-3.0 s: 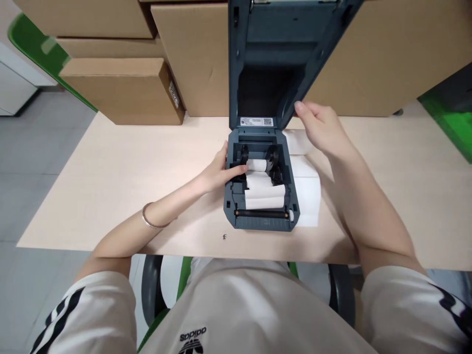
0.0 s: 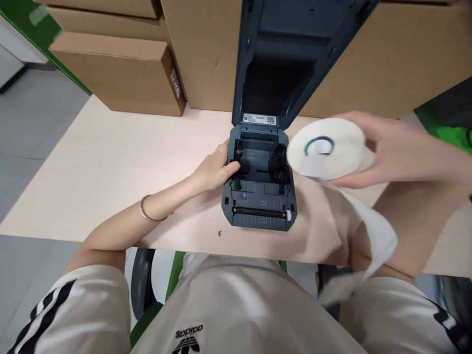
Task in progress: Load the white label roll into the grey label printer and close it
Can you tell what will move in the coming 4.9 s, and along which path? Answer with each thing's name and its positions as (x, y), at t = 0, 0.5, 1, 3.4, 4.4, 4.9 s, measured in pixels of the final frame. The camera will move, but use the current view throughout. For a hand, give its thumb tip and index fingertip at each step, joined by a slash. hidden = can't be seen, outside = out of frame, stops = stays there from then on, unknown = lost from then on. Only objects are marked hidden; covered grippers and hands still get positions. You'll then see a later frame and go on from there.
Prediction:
large white label roll: (326, 149) (268, 145) (265, 151) hidden hidden hidden
right hand: (313, 182)/(309, 138) (268, 165)/(258, 132) (265, 168)/(254, 138) (273, 148)/(303, 152) (313, 162)/(334, 178) (294, 204)/(309, 191)

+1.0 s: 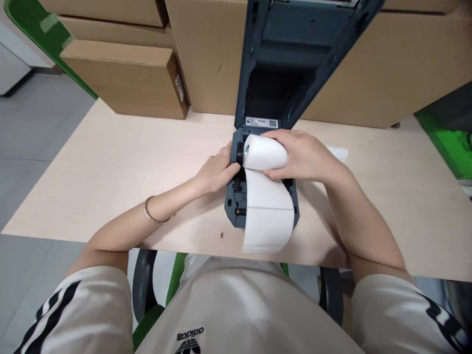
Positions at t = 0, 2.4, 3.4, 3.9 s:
right hand: (266, 170)/(256, 141) (275, 151)/(304, 155) (315, 165)/(335, 180) (296, 207)/(310, 194)

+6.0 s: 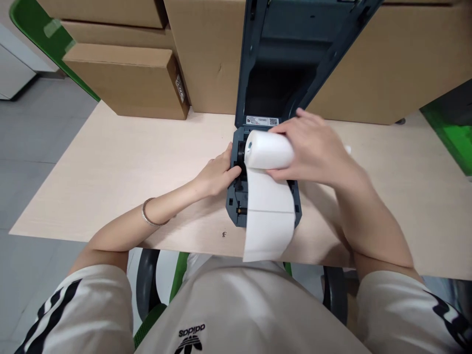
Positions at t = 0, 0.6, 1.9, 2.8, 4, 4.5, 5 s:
grey label printer: (264, 179) (264, 179) (264, 179) (263, 178) hidden (267, 179) (277, 170)
large white label roll: (270, 151) (311, 136) (310, 148) stops
small white label roll: (348, 150) (348, 150) (365, 126) (258, 171) hidden (266, 169) hidden
right hand: (269, 170)/(263, 139) (301, 152)/(306, 132) (337, 147)/(351, 135) (282, 190)/(259, 181) (311, 115)/(326, 138) (357, 70)/(297, 74) (307, 121)/(287, 113)

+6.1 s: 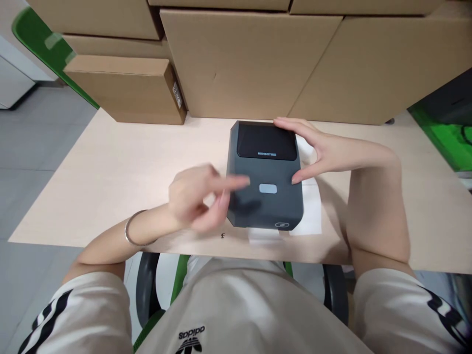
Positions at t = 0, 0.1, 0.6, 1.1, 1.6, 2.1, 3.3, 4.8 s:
small white label roll: hidden hidden hidden hidden hidden hidden (257, 170) (294, 155)
left hand: (224, 206)/(243, 188) (238, 175)/(232, 130) (249, 174)/(244, 122) (216, 145)/(214, 126) (227, 166)/(234, 153) (233, 184)/(237, 184) (243, 178)/(230, 128) (232, 171)/(241, 138)
right hand: (289, 182)/(268, 120) (287, 185)/(267, 121) (286, 185)/(265, 125) (288, 192)/(282, 205) (285, 187)/(289, 206) (285, 188)/(290, 208) (324, 124)/(328, 66) (299, 160)/(291, 143)

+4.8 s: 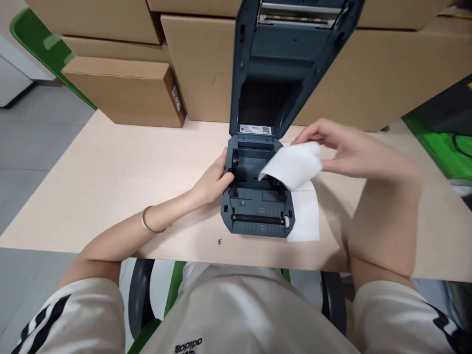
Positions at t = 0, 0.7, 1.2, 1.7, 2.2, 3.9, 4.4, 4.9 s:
large white label roll: (300, 155) (300, 155) (309, 159) (321, 164) (256, 164) stops
small white label roll: (294, 163) (322, 168) (321, 166) (321, 165) stops
left hand: (231, 176)/(240, 143) (231, 176)/(242, 142) (230, 176)/(242, 141) (232, 176)/(242, 142) (231, 175)/(237, 142) (226, 154)/(239, 140) (213, 152)/(234, 145) (223, 155)/(222, 132)
right hand: (298, 167)/(290, 149) (313, 173)/(310, 166) unknown

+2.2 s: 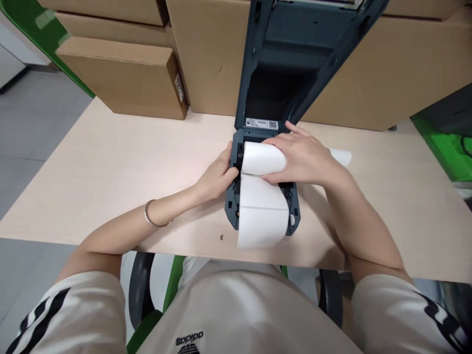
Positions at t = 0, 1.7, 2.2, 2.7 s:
left hand: (235, 170)/(242, 136) (230, 148)/(244, 134) (217, 146)/(238, 140) (228, 149)/(226, 126)
right hand: (264, 175)/(257, 151) (268, 143)/(258, 115) (375, 64)/(319, 89) (277, 187)/(264, 126)

